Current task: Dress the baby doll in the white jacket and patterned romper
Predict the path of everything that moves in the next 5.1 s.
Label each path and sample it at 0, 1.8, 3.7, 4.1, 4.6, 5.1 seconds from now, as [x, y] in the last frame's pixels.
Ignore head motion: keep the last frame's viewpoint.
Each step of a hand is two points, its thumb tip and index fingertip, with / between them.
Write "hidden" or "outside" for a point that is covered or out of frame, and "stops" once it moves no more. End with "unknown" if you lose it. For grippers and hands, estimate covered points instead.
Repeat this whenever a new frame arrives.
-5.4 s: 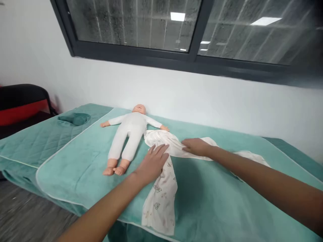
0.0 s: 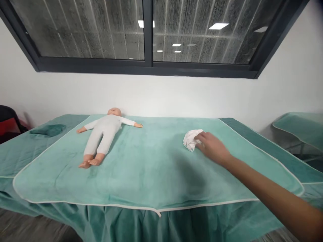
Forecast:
white baby jacket: [192, 140] [205, 148] [183, 132] [157, 147] [150, 164] [137, 158]
patterned romper: hidden hidden hidden hidden [165, 147] [189, 155]
right hand: [198, 150]/[194, 147] outside [191, 117]/[189, 120] [164, 121]/[163, 124] [153, 162]/[155, 148] unknown

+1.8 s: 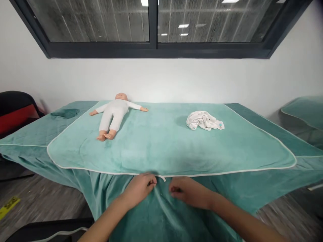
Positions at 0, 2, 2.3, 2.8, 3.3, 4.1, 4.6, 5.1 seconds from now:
white baby jacket: [203, 121] [184, 105] [161, 116] [155, 130] [144, 129] [146, 127] [154, 121] [161, 127]
patterned romper: hidden hidden hidden [168, 120] [190, 128] [217, 138] stops
left hand: [155, 185]/[158, 188] [162, 139]/[164, 137] [166, 117]/[164, 115] [150, 118]/[155, 121] [132, 117]/[134, 120] [144, 120]/[146, 113] [131, 119]/[133, 117] [141, 114]/[140, 119]
right hand: [176, 196]/[174, 199] [192, 93]/[190, 97] [167, 96]/[166, 99] [158, 132]/[159, 122] unknown

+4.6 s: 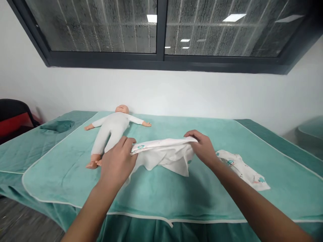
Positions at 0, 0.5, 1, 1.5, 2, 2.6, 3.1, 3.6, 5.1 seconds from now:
white baby jacket: [164, 155] [174, 164] [166, 159] [166, 150] [166, 149] [164, 147] [165, 149] stops
left hand: [133, 150]/[135, 145] [146, 144]/[144, 147] [157, 152]/[161, 149] [156, 138]/[153, 133] [159, 136]/[155, 132] [165, 143]/[165, 138] [169, 146]/[170, 141] [169, 145]/[169, 138] [168, 145]/[169, 141]
right hand: [191, 142]/[185, 139] [207, 138]/[203, 140] [168, 147]/[169, 142] [173, 137]/[171, 131] [169, 136]/[171, 131] [168, 150]/[167, 142] [201, 144]/[204, 146] [205, 127]/[205, 127] [202, 132]/[206, 134]

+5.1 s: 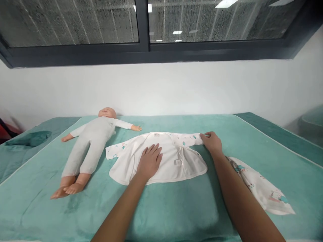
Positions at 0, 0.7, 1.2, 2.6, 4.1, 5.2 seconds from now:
right hand: [201, 135]/[205, 136] [202, 133]/[203, 127] [191, 136]/[189, 130] [183, 138]/[187, 143] [178, 138]/[182, 143] [189, 154]/[191, 160]

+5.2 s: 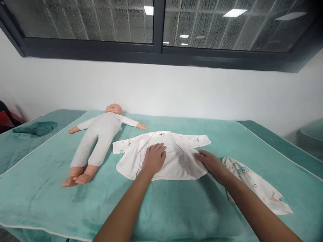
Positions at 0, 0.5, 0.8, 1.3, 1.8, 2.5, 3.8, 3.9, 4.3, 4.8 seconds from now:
baby doll: [103, 130] [103, 130] [103, 130] [103, 130] [103, 130] [103, 130] [111, 137] [116, 135] [161, 151] [163, 151]
white baby jacket: [164, 156] [163, 156] [160, 157] [161, 158] [158, 157] [158, 157] [152, 161] stops
left hand: [164, 152]/[167, 148] [165, 152]/[167, 148] [164, 152]/[167, 149] [164, 152]/[166, 149] [130, 174]/[127, 166] [133, 179]/[135, 177] unknown
right hand: [194, 154]/[195, 160] [183, 143]/[182, 140] [179, 139]/[180, 141] [178, 138]/[175, 137] [145, 138]/[145, 135] [143, 139]/[140, 136] [110, 115]/[110, 116] [118, 112]/[118, 114] [157, 121]/[157, 121] [146, 131]/[144, 125]

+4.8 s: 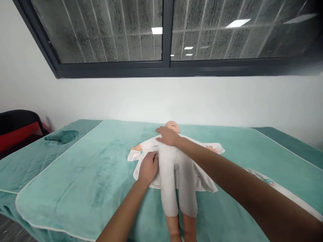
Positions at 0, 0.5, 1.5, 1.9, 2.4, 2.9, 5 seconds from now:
white baby jacket: [164, 168] [157, 168] [157, 165] [156, 166] [158, 166] [157, 164] [169, 152]
left hand: [158, 156]/[160, 153] [153, 154]/[152, 151] [148, 151]/[150, 148] [150, 149]/[151, 147] [150, 146]/[151, 148] [155, 141]/[155, 145] [160, 174]/[166, 162]
right hand: [158, 138]/[156, 132] [152, 137]/[152, 134] [158, 141]/[162, 140] [153, 144]/[154, 142] [191, 140]/[193, 142] [186, 140]/[191, 135] [182, 142]/[186, 136]

